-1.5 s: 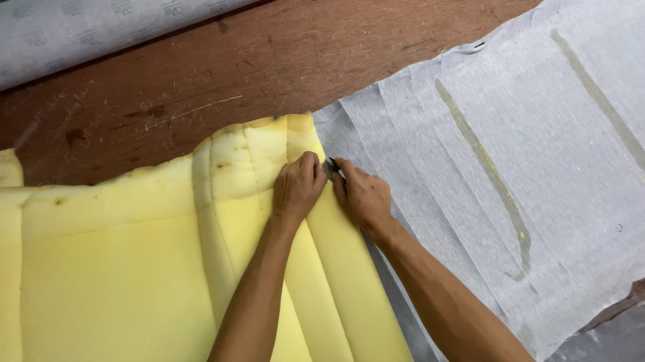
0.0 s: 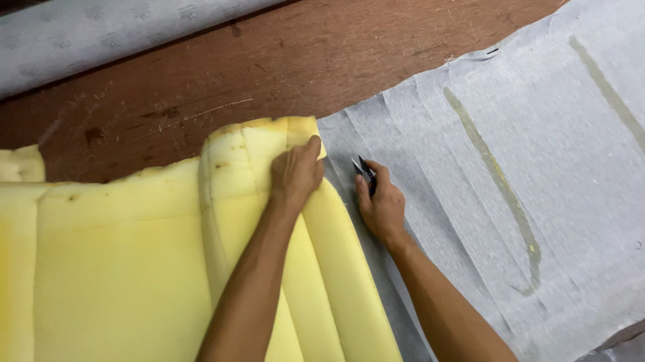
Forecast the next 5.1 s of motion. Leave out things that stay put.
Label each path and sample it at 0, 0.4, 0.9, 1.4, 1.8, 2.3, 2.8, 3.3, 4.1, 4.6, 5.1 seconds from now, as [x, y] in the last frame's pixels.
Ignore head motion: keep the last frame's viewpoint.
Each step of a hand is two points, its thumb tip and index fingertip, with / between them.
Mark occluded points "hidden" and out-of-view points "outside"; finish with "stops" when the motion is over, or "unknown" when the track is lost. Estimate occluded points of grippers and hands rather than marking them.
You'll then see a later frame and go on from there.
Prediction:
dark blue thread snips: [366, 175] [340, 167] [335, 163] [337, 161] [334, 158] [335, 157] [334, 157] [335, 158] [340, 163] [336, 161] [335, 156]
left hand: [320, 159]/[314, 151] [322, 160]/[314, 156] [322, 160]/[314, 157] [319, 158]/[312, 156] [320, 160]/[312, 158] [317, 159]/[309, 158] [314, 158]/[306, 160] [314, 159]/[306, 161] stops
right hand: [358, 178]/[369, 162] [335, 174]/[341, 157] [331, 165]/[337, 159] [332, 165]/[340, 155] [332, 162]/[340, 159] [329, 161]/[340, 151] [329, 162]/[339, 150] [331, 166]/[338, 153] [334, 167]/[343, 153] [332, 167]/[339, 154] [332, 164]/[338, 151]

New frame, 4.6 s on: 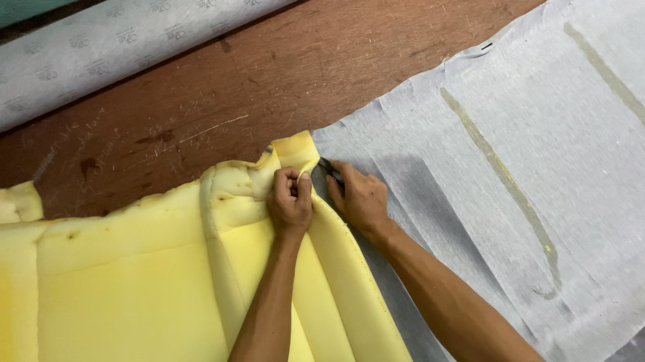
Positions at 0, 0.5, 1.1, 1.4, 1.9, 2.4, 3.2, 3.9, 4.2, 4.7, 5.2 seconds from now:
dark blue thread snips: [332, 171] [329, 166] [323, 159] [325, 160] [329, 166] [333, 169] [330, 160] [323, 155] [332, 165] [349, 171] [322, 161]
left hand: [306, 174]/[299, 177] [305, 174]/[298, 176] [308, 177]/[301, 180] [301, 175]/[296, 179] [297, 176]/[293, 179] [298, 176]/[293, 180] [302, 177]/[297, 181] [293, 177]/[290, 180] [312, 179]/[307, 166] [309, 163]/[304, 147] [306, 153]/[301, 148]
right hand: [327, 177]/[333, 164] [327, 174]/[333, 161] [320, 166]/[327, 158] [322, 166]/[329, 160] [323, 172]/[332, 159] [328, 175]/[336, 161] [325, 167]/[333, 153] [321, 163]/[328, 156] [326, 169]/[336, 154] [340, 173]/[353, 159] [320, 168]/[324, 156]

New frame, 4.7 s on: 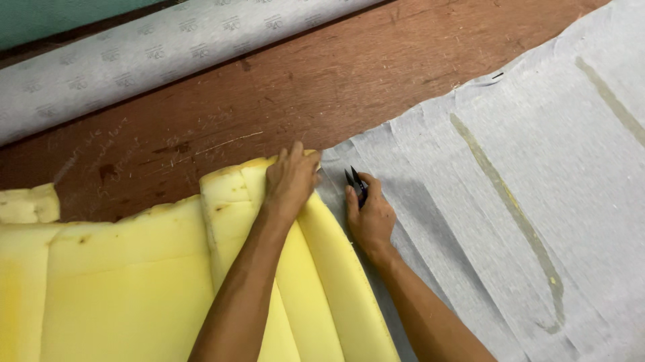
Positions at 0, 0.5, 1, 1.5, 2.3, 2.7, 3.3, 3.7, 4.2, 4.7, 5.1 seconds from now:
yellow stitched foam sheet: [216, 304] [219, 305] [221, 304] [223, 305] [211, 294] [222, 278] [238, 334] [227, 308] [234, 301] [241, 314] [253, 315]
dark blue thread snips: [358, 186] [332, 175] [329, 167] [335, 153] [501, 233] [497, 212] [537, 187] [544, 203] [458, 327] outside [470, 347]
left hand: [319, 177]/[315, 161] [317, 167]/[312, 162] [313, 162]/[308, 161] [300, 162]/[296, 161] [265, 182]/[257, 170] [318, 208]/[314, 189] outside outside/[457, 358] outside/[436, 348] outside/[450, 352] outside/[469, 356]
right hand: [349, 188]/[362, 175] [330, 182]/[334, 170] [328, 174]/[333, 169] [333, 159]/[338, 151] [497, 239]/[501, 226] [493, 221]/[501, 206] [540, 193]/[539, 182] [536, 214]/[527, 196] [467, 351]/[464, 316] outside/[471, 351] [467, 358]/[475, 330]

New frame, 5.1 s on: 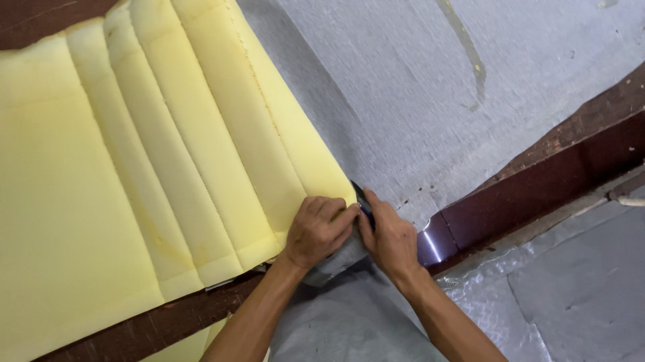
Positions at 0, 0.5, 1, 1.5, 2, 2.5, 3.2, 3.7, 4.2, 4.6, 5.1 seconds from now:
yellow stitched foam sheet: [121, 179] [118, 177] [112, 176] [106, 174] [105, 172] [96, 172] [101, 175] [90, 169] [86, 169] [85, 177] [88, 179]
dark blue thread snips: [364, 206] [366, 209] [349, 191] [340, 183] [338, 174] [320, 168] [364, 199] [318, 178] [305, 166] [299, 155] [297, 148]
left hand: [352, 222]/[355, 207] [348, 216]/[351, 203] [344, 221]/[350, 209] [304, 210]/[306, 202] [343, 228]/[343, 218] [327, 232]/[326, 224] [303, 182]/[292, 181] [294, 178]/[285, 181] [300, 183]/[291, 186] [300, 191]/[291, 194] [292, 193]/[285, 179]
right hand: [361, 216]/[368, 190] [365, 225]/[376, 194] [354, 216]/[358, 186] [342, 199]/[350, 169] [345, 204]/[351, 175] [323, 190]/[329, 164] [365, 214]/[373, 189] [322, 198]/[328, 175] [308, 184]/[315, 159] [300, 174]/[308, 149] [299, 164]/[305, 141]

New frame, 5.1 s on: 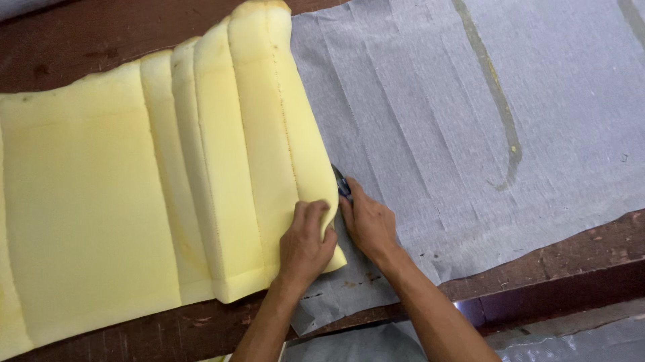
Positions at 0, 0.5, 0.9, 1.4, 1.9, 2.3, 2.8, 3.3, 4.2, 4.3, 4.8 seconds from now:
yellow stitched foam sheet: [161, 188] [167, 188] [162, 187] [160, 184] [159, 186] [153, 186] [152, 197] [161, 197] [152, 199] [150, 201] [147, 202]
dark blue thread snips: [342, 185] [400, 210] [349, 199] [340, 193] [330, 172] [323, 147] [377, 186] [377, 191] [327, 171] [326, 169] [319, 151]
left hand: [332, 227]/[327, 213] [338, 196]/[321, 184] [321, 192]/[315, 189] [323, 194]/[317, 191] [324, 196]/[319, 195] [322, 199]/[317, 198] [339, 187]/[325, 179] [313, 177]/[310, 168] [323, 186]/[319, 180] [322, 187]/[320, 181] [307, 192]/[311, 180]
right hand: [341, 200]/[350, 179] [397, 219]/[407, 207] [351, 210]/[355, 185] [339, 207]/[349, 179] [332, 188]/[338, 165] [323, 162]/[329, 141] [375, 193]/[384, 180] [376, 198]/[384, 184] [328, 184]/[337, 162] [327, 183]/[334, 159] [317, 165]/[326, 145]

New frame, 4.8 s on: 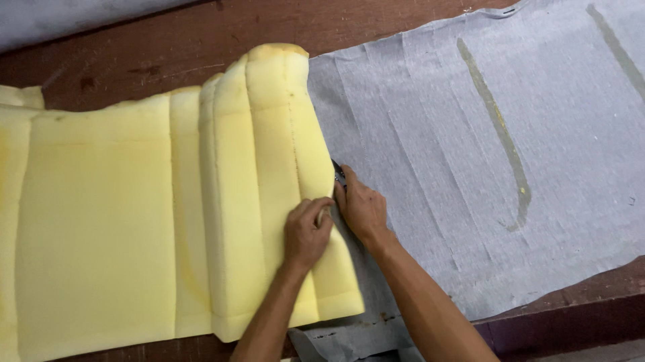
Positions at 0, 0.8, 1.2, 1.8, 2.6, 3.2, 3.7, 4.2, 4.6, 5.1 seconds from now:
yellow stitched foam sheet: [174, 219] [169, 223] [166, 226] [165, 223] [165, 220] [170, 225] [179, 219] [195, 225] [197, 206] [199, 220]
dark blue thread snips: [339, 173] [398, 190] [346, 193] [341, 194] [328, 177] [364, 188] [377, 195] [355, 192] [355, 188] [359, 187]
left hand: [327, 213]/[331, 201] [316, 187]/[314, 180] [323, 196]/[322, 184] [323, 196]/[320, 184] [322, 196]/[320, 191] [335, 193]/[325, 184] [320, 183]/[320, 174] [330, 192]/[328, 185] [334, 191]/[329, 181] [348, 186]/[344, 182]
right hand: [336, 186]/[345, 167] [393, 196]/[403, 180] [344, 203]/[353, 180] [340, 205]/[345, 181] [326, 188]/[331, 165] [361, 196]/[369, 180] [371, 200]/[379, 182] [351, 197]/[355, 178] [351, 194]/[361, 176] [358, 194]/[363, 179]

